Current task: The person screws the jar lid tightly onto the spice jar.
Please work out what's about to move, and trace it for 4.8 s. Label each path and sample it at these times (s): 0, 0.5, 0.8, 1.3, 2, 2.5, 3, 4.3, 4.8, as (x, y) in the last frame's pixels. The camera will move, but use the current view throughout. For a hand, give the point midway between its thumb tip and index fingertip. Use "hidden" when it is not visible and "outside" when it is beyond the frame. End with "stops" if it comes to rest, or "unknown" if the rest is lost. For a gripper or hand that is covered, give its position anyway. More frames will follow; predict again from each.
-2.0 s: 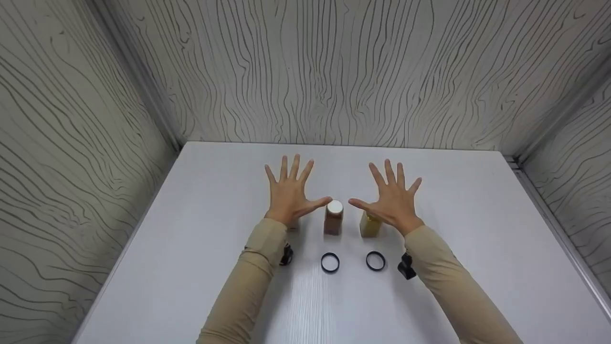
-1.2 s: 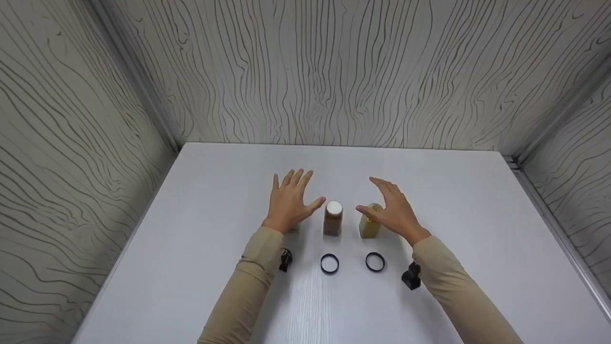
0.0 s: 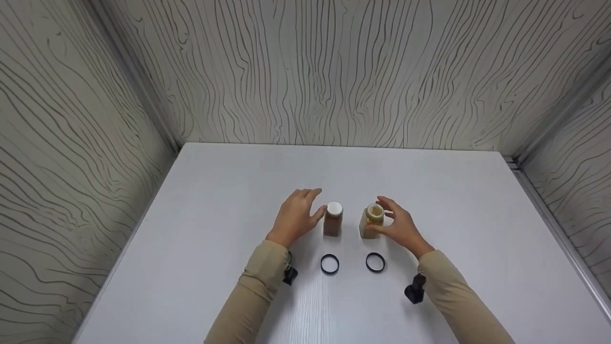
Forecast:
left hand: (330, 207) (334, 216) (335, 222) (339, 233) (348, 248) (355, 254) (363, 259) (379, 270) (384, 272)

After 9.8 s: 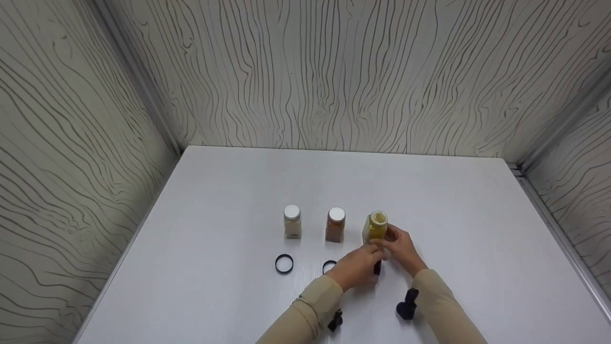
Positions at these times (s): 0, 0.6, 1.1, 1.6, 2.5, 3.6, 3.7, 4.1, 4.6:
black jar lid: (377, 268) (377, 267) (377, 267) (377, 268) (377, 264) (374, 252) (373, 251) (372, 245) (370, 234)
left hand: (388, 276) (386, 275) (386, 277) (389, 277) (388, 272) (384, 259) (384, 259) (382, 253) (380, 242)

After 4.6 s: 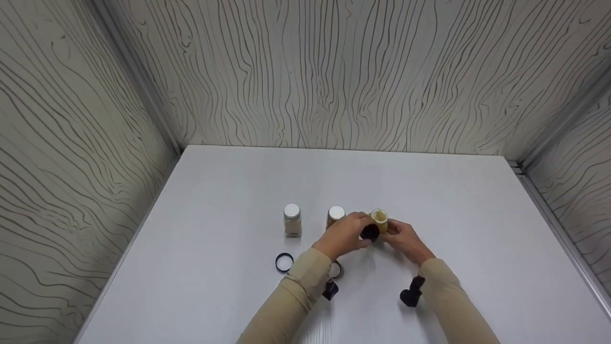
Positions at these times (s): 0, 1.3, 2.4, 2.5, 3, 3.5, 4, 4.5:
black jar lid: (370, 232) (371, 217) (379, 215) stops
left hand: (380, 241) (380, 226) (388, 224) stops

